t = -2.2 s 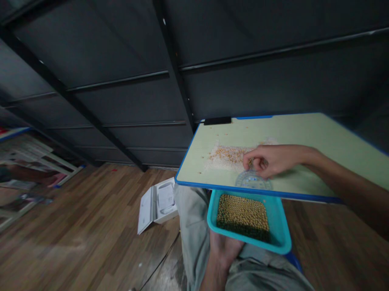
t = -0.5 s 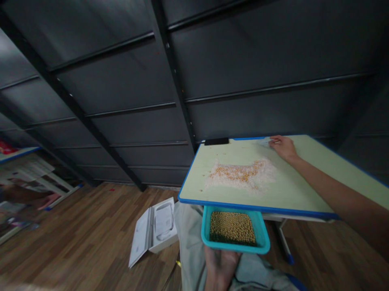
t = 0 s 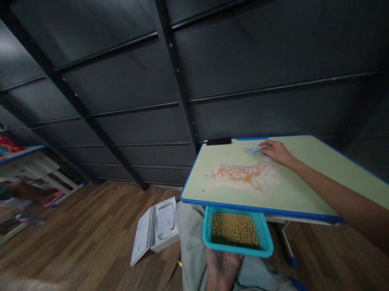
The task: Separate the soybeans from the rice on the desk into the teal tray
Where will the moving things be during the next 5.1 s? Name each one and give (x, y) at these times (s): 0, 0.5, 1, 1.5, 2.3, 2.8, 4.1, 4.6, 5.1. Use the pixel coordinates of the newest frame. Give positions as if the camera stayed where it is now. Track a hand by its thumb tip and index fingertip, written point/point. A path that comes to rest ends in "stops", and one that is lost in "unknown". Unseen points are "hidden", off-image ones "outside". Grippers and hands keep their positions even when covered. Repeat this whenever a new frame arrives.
clear plastic protractor: (255, 150) (248, 159) (240, 162) (235, 164) (229, 173) (230, 170) (225, 176) (224, 180) (223, 187)
right hand: (260, 151)/(259, 147) (255, 158)/(254, 156) (246, 162)/(245, 160) (242, 164)/(241, 161) (236, 171)/(233, 170) (237, 169)/(232, 166) (233, 176)/(227, 173) (231, 179)/(226, 176) (230, 185)/(224, 181)

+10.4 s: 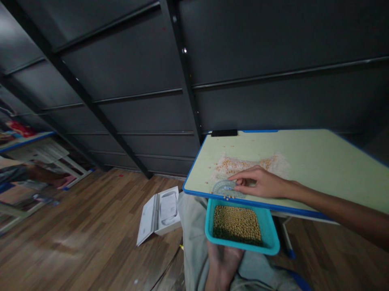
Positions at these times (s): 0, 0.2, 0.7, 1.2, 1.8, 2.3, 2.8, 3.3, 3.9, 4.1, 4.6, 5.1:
teal plastic tray of beans: (241, 224) (241, 224) (240, 224) (235, 221) stops
clear plastic protractor: (227, 189) (227, 189) (227, 190) (224, 185) (224, 174) (225, 181) (227, 172) (228, 167) (227, 172) (227, 172) (226, 173) (228, 168)
left hand: (220, 221)/(227, 208) (220, 221)/(226, 208) (219, 220)/(224, 207) (215, 221)/(217, 208) stops
right hand: (236, 189)/(228, 183) (238, 190)/(228, 184) (240, 190)/(227, 184) (235, 187)/(224, 180) (236, 176)/(228, 169) (236, 181)/(227, 175) (239, 173)/(230, 169) (240, 167)/(232, 163) (238, 172)/(229, 167) (238, 172)/(229, 167) (238, 173)/(229, 168) (240, 169)/(230, 164)

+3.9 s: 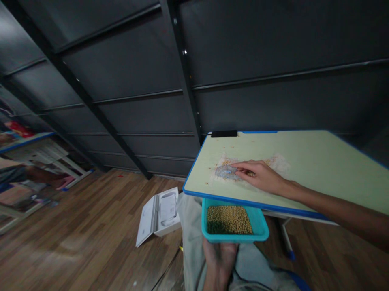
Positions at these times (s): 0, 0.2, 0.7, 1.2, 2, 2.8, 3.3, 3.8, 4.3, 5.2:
clear plastic protractor: (227, 172) (227, 172) (226, 173) (228, 169) (226, 173) (225, 178) (225, 180) (226, 187) (228, 190) (233, 166)
right hand: (238, 172)/(229, 168) (238, 172)/(229, 168) (238, 174)/(229, 169) (240, 170)/(230, 165) (237, 173)/(229, 169) (236, 177)/(228, 172) (236, 179)/(228, 174) (237, 186)/(227, 180) (240, 190)/(226, 183) (243, 169)/(232, 162)

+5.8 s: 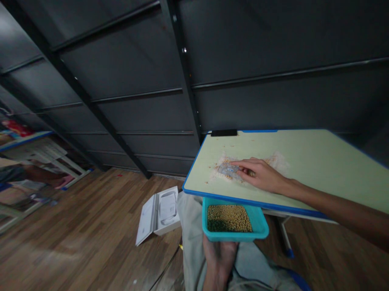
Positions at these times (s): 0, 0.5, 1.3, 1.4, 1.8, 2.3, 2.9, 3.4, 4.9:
clear plastic protractor: (229, 170) (228, 174) (229, 168) (228, 169) (227, 175) (226, 179) (227, 172) (226, 171) (226, 188)
right hand: (241, 172)/(228, 165) (239, 175)/(226, 168) (240, 170)/(229, 163) (240, 171)/(229, 164) (238, 175)/(226, 169) (237, 180)/(225, 174) (239, 174)/(227, 167) (238, 174)/(226, 167) (238, 190)/(226, 183)

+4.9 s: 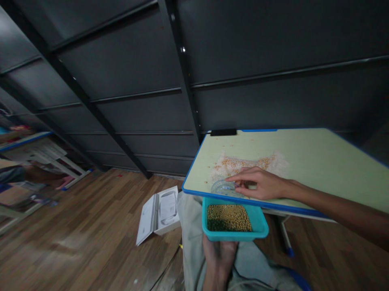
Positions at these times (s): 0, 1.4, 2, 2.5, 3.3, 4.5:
clear plastic protractor: (226, 188) (227, 170) (225, 176) (224, 181) (224, 186) (225, 189)
right hand: (237, 191)/(225, 183) (239, 173)/(228, 167) (236, 177)/(226, 170) (235, 182)/(224, 176) (236, 187)/(224, 181) (237, 189)/(225, 182)

